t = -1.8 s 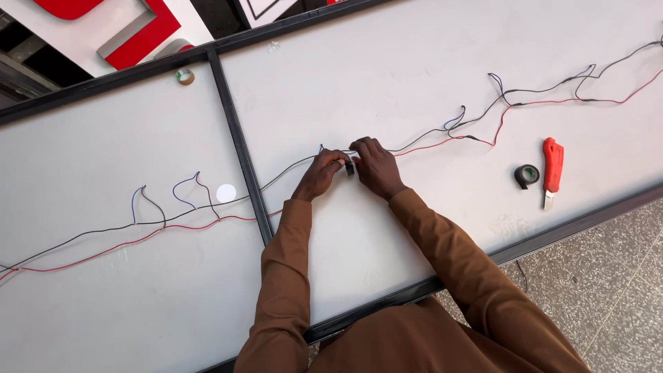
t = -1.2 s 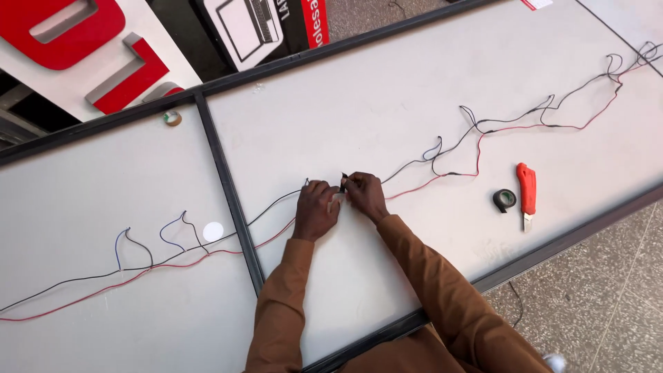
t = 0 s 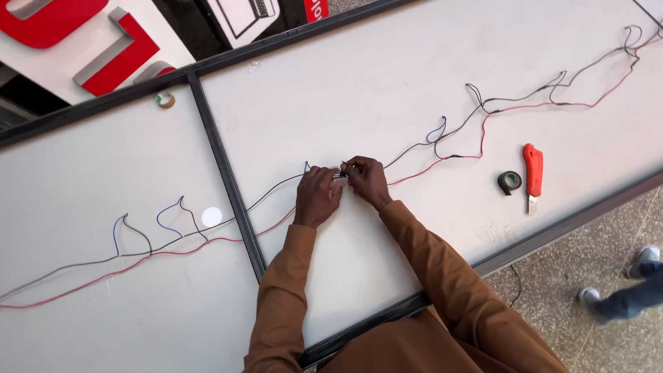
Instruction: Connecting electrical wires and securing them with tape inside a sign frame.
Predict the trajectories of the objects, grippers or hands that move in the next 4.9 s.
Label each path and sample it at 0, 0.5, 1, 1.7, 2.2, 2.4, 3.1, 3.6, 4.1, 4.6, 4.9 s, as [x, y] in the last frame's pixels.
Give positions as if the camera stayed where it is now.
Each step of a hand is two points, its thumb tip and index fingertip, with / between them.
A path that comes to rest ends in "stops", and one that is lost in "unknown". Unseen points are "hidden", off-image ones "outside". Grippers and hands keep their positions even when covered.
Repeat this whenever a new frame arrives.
short piece of black tape: [343, 170] [341, 197] [345, 185] [339, 198] [339, 181] [337, 181] [341, 189] [341, 188] [345, 183] [337, 193] [337, 193]
left hand: [338, 184]/[340, 174] [337, 194]/[340, 191] [342, 185]/[345, 184] [330, 190]/[341, 180] [336, 178]/[336, 183] [335, 180]/[339, 183] [337, 185]/[339, 185] [336, 184]/[339, 185] [340, 184]/[339, 185] [334, 187]/[334, 188] [345, 195]/[354, 182]
right hand: [342, 164]/[343, 171] [346, 177]/[346, 155] [352, 181]/[347, 161] [345, 191]/[343, 195] [343, 187]/[340, 184] [345, 191]/[343, 176] [346, 188]/[345, 196] [347, 190]/[344, 191] [350, 183]/[348, 193] [364, 199]/[362, 189] [477, 186]/[481, 175]

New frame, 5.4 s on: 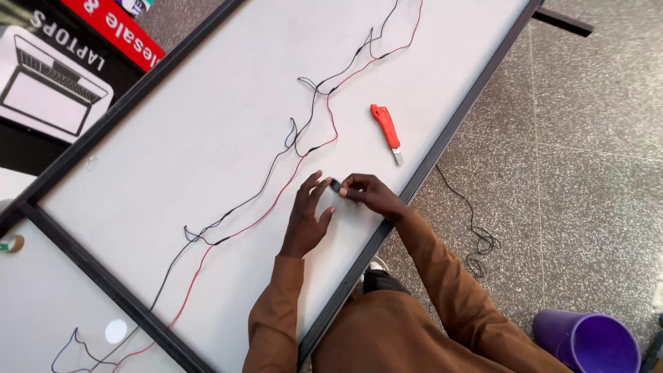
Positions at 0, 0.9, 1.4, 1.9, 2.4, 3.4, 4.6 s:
black electrical tape roll: [337, 186] [289, 285] outside outside outside outside outside
red utility knife: [387, 132] [356, 170] [268, 289] outside outside outside outside
left hand: [330, 208]/[330, 179] [284, 285]/[284, 270] outside outside outside outside outside
right hand: [341, 191]/[340, 191] [366, 179]/[351, 172] [264, 296]/[255, 296] outside outside outside outside

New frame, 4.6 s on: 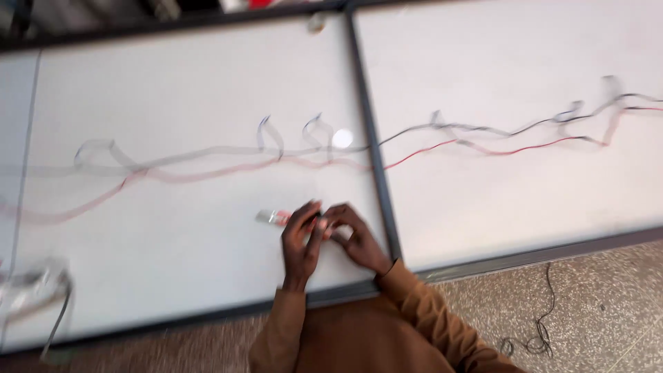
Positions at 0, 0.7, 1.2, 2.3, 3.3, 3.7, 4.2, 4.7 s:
black electrical tape roll: [322, 220] [341, 208] [315, 210] [250, 178] [205, 185] [193, 207] [309, 182] [316, 185]
long black tape strip: hidden [319, 208] [227, 201] [152, 214] [127, 200] [116, 222] [174, 205] [180, 206]
left hand: [323, 223]/[318, 209] [304, 199]/[311, 201] [132, 188]/[132, 191] [36, 260]/[37, 261] [52, 211]/[57, 209] [15, 235]/[15, 233] [39, 223]/[34, 223] [41, 223]/[38, 223]
right hand: [326, 232]/[324, 222] [342, 221]/[345, 211] [317, 219]/[323, 222] [242, 187]/[248, 177] [213, 184]/[216, 195] [177, 218]/[194, 217] [298, 189]/[312, 189] [306, 189]/[315, 189]

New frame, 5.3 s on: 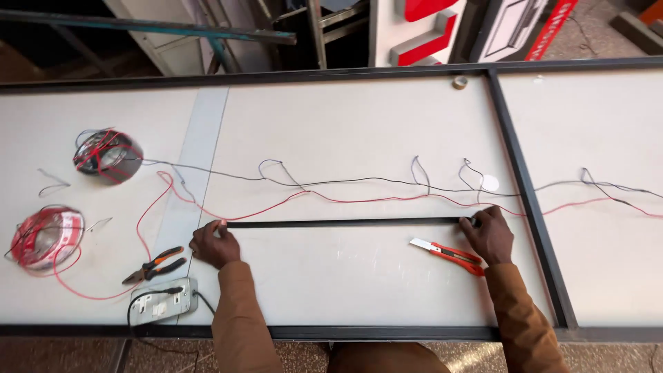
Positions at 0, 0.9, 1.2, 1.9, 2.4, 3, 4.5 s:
red utility knife: [450, 256] [450, 256] [450, 256] [450, 256] [457, 255] [343, 266] [304, 243]
long black tape strip: [345, 223] [342, 222] [328, 222] stops
left hand: [222, 221]/[219, 223] [285, 237]/[252, 226] [388, 239]/[355, 217] [492, 254]/[455, 223] [444, 255]/[425, 224] [275, 241]/[251, 224] [303, 258]/[292, 230]
right hand: [459, 221]/[471, 224] [456, 219]/[473, 219] [456, 221]/[471, 221] [452, 223]/[464, 220] [465, 261]/[463, 240] [343, 281]/[348, 250] [310, 260]/[311, 231]

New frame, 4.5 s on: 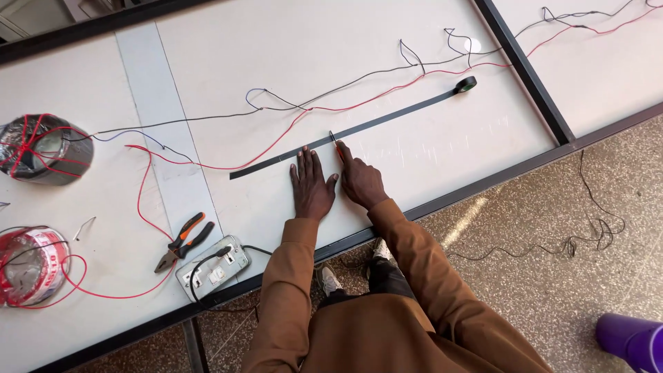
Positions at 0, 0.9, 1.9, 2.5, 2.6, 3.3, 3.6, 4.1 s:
black electrical tape roll: [465, 84] [465, 84] [465, 84] [465, 84] [467, 85] [471, 95] [418, 128] [326, 182]
red utility knife: [341, 154] [397, 127] [471, 125] [498, 130] [497, 136] stops
long black tape strip: hidden hidden hidden hidden hidden hidden [393, 137] [305, 185]
left hand: [336, 175]/[313, 153] [379, 151]/[356, 131] [430, 129]/[412, 111] [447, 99]/[447, 89] [448, 98]/[447, 89] [443, 103]/[450, 99] [382, 148]/[379, 148] [291, 188]/[293, 183]
right hand: [348, 171]/[338, 143] [401, 152]/[391, 124] [475, 145]/[460, 120] [499, 149]/[490, 125] [506, 117]/[503, 88] [463, 107]/[457, 99] [415, 140]/[411, 133] [343, 174]/[334, 178]

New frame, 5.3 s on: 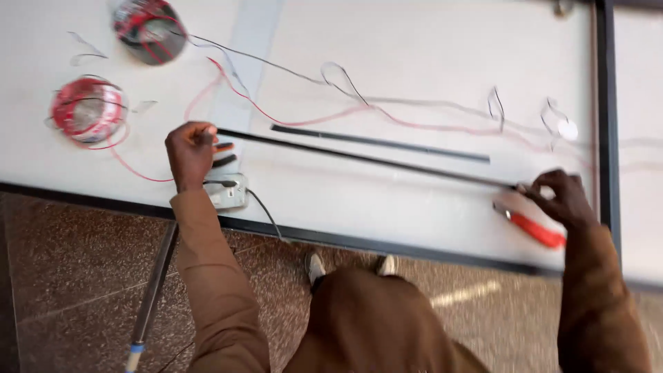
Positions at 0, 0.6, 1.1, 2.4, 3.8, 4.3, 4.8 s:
black electrical tape roll: [539, 191] [530, 182] [527, 189] [525, 184] [503, 176] stops
red utility knife: [531, 227] [531, 227] [531, 227] [531, 227] [310, 174] [315, 184] [363, 179]
long black tape strip: [368, 159] [386, 161] [386, 166] [377, 159] stops
left hand: [212, 131]/[217, 131] [266, 141]/[264, 142] [269, 142]/[264, 146] [500, 206]/[467, 169] [287, 168]/[266, 142] [292, 173]/[281, 148] [340, 196]/[339, 167]
right hand: [519, 189]/[535, 196] [506, 178]/[526, 190] [504, 185]/[523, 195] [497, 177]/[513, 185] [318, 192]/[315, 160] [322, 205]/[318, 173] [360, 191]/[370, 168]

